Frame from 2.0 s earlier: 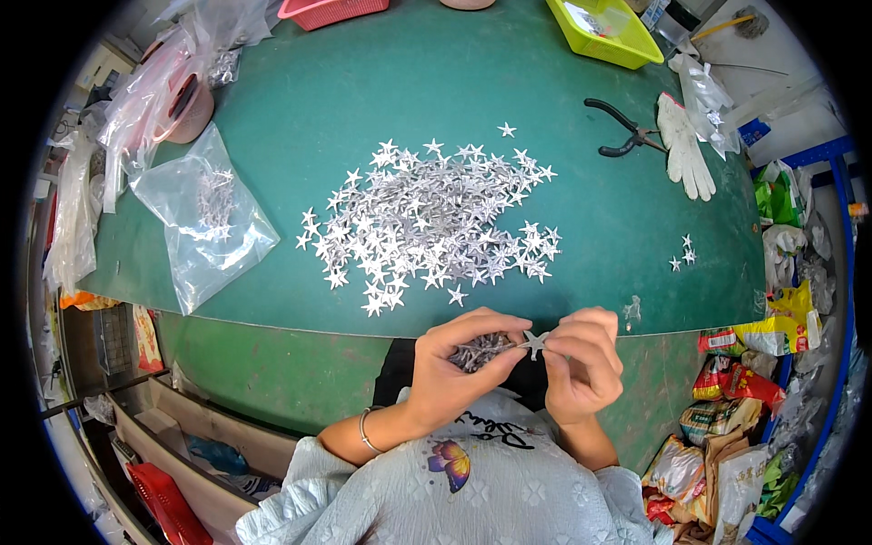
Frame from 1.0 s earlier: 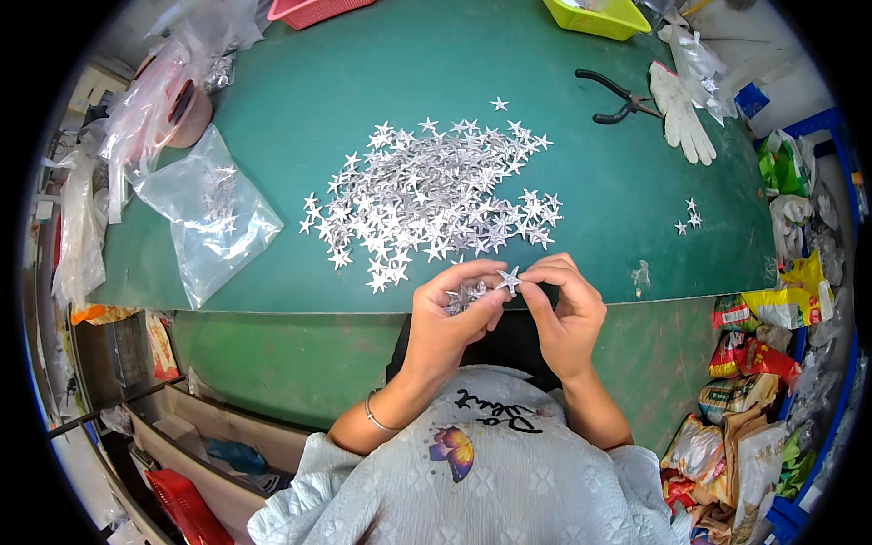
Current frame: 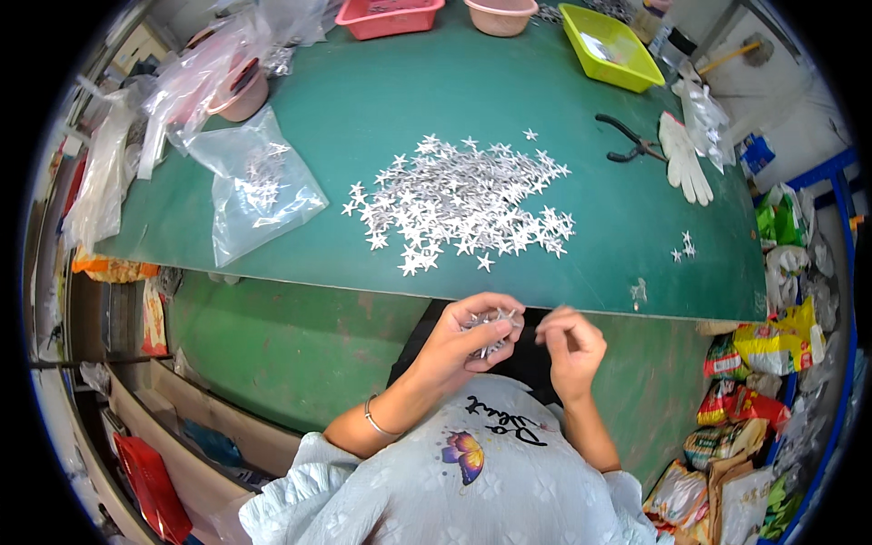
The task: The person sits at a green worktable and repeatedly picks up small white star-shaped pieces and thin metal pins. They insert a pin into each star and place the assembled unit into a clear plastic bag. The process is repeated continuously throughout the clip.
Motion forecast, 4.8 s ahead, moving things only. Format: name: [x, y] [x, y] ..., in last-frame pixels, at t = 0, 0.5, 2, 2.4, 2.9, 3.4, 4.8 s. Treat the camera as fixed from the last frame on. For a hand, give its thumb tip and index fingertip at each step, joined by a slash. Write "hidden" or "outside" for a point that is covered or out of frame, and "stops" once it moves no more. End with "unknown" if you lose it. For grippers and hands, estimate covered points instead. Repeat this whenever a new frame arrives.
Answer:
handful of white stars: [488, 331] [446, 351] [481, 314] [484, 304] [434, 300] [296, 260] hidden
left hand: [504, 326]/[518, 306] [448, 327]/[465, 324] [513, 317]/[519, 303] [517, 307]/[522, 296] [433, 266]/[443, 269] [279, 234]/[284, 233] [445, 276]/[450, 243]
right hand: [532, 334]/[533, 334] [497, 312]/[496, 298] [533, 308]/[535, 301] [533, 305]/[539, 296] [531, 291]/[528, 282] [518, 291]/[513, 285] [480, 264]/[482, 244]

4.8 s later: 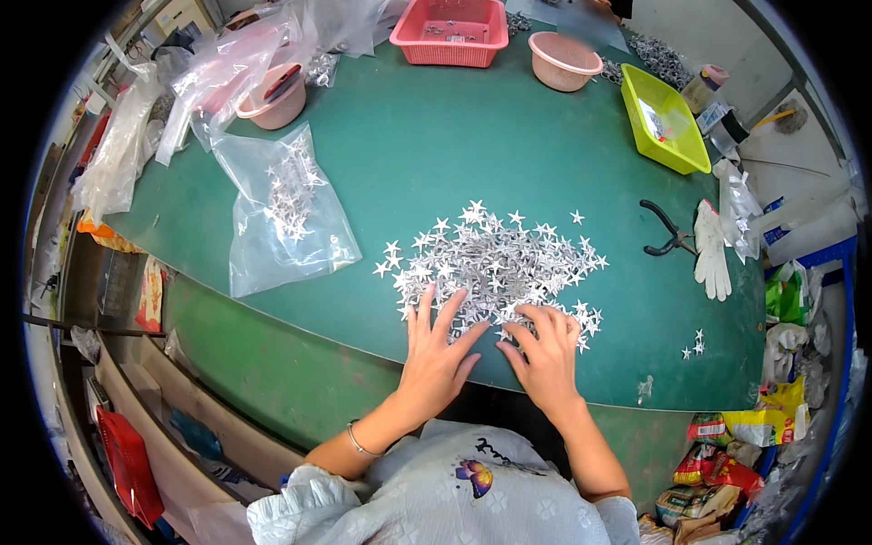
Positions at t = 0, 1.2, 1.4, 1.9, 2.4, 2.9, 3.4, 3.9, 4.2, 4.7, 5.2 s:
small white star: hidden hidden hidden [558, 348] [537, 375] [540, 381] [517, 370] hidden hidden hidden hidden
small white star: hidden hidden hidden hidden hidden hidden hidden [557, 340] [541, 365] [541, 372] [541, 377]
left hand: [470, 354]/[481, 325] [458, 333]/[466, 310] [468, 339]/[476, 319] [508, 371]/[516, 349] [524, 381]/[529, 367] [527, 387]/[529, 373] [510, 362]/[524, 359] [520, 361]/[530, 348] [534, 380]/[540, 351] [533, 385]/[539, 359] [534, 385]/[541, 364]
right hand: [505, 346]/[511, 328] [564, 329]/[566, 319] [550, 330]/[557, 316] [554, 354]/[562, 344] [538, 379]/[550, 369] [542, 387]/[551, 377] [572, 332]/[576, 324] [562, 342]/[566, 340] [550, 363]/[552, 360] [547, 374]/[555, 370] [547, 379]/[555, 375]

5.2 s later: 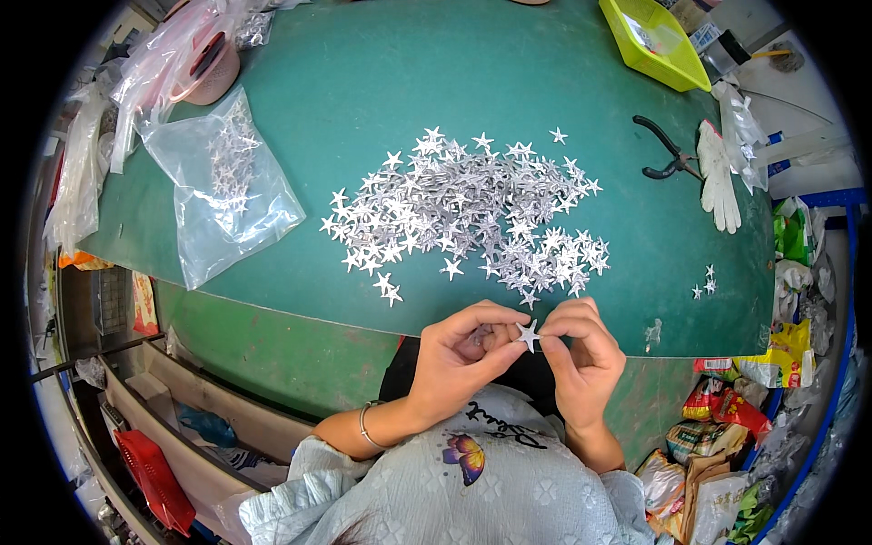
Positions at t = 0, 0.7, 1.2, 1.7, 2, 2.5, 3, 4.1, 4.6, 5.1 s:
small white star: hidden [539, 266] [529, 324] [528, 333] [501, 339] hidden hidden hidden hidden hidden
small white star: hidden hidden hidden hidden hidden [556, 295] [540, 337] [695, 291] [705, 289] [705, 289]
left hand: [519, 347]/[526, 320] [501, 317]/[515, 322] [522, 344]/[524, 312] [519, 344]/[520, 330] [503, 317]/[496, 341] [509, 319]/[524, 309] [520, 346]/[527, 323] [507, 332]/[510, 312] [506, 331]/[513, 319] [508, 333]/[516, 322]
right hand: [536, 338]/[545, 332] [548, 272]/[554, 264] [540, 326]/[543, 318] [544, 329]/[541, 322] [580, 272]/[580, 260] [559, 303]/[564, 298] [542, 346]/[548, 338] [689, 295]/[688, 296] [605, 290]/[625, 266] [603, 287]/[609, 286]

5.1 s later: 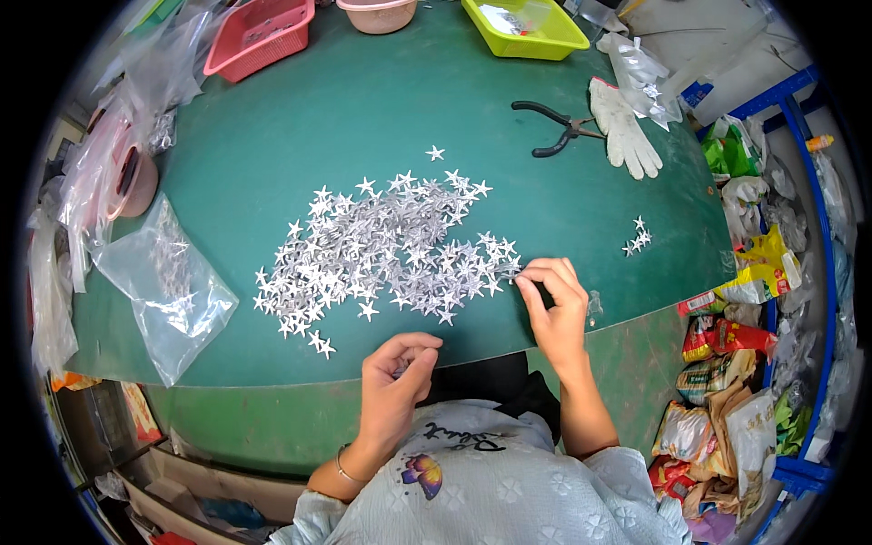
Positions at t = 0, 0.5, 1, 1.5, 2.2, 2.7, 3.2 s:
small white star: [512, 272] [479, 331] [472, 342] [444, 343] hidden hidden hidden
small white star: hidden hidden hidden hidden [483, 308] [477, 338] [477, 342]
left hand: [431, 354]/[436, 342] [463, 353]/[460, 317] [471, 365]/[466, 328] [438, 338]/[449, 336] [427, 328]/[453, 331] [462, 352]/[465, 328] [461, 354]/[471, 339]
right hand: [518, 281]/[524, 278] [486, 330]/[488, 330] [481, 341]/[488, 341] [491, 312]/[492, 302] [492, 311]/[498, 299] [484, 340]/[488, 323] [481, 344]/[484, 334]

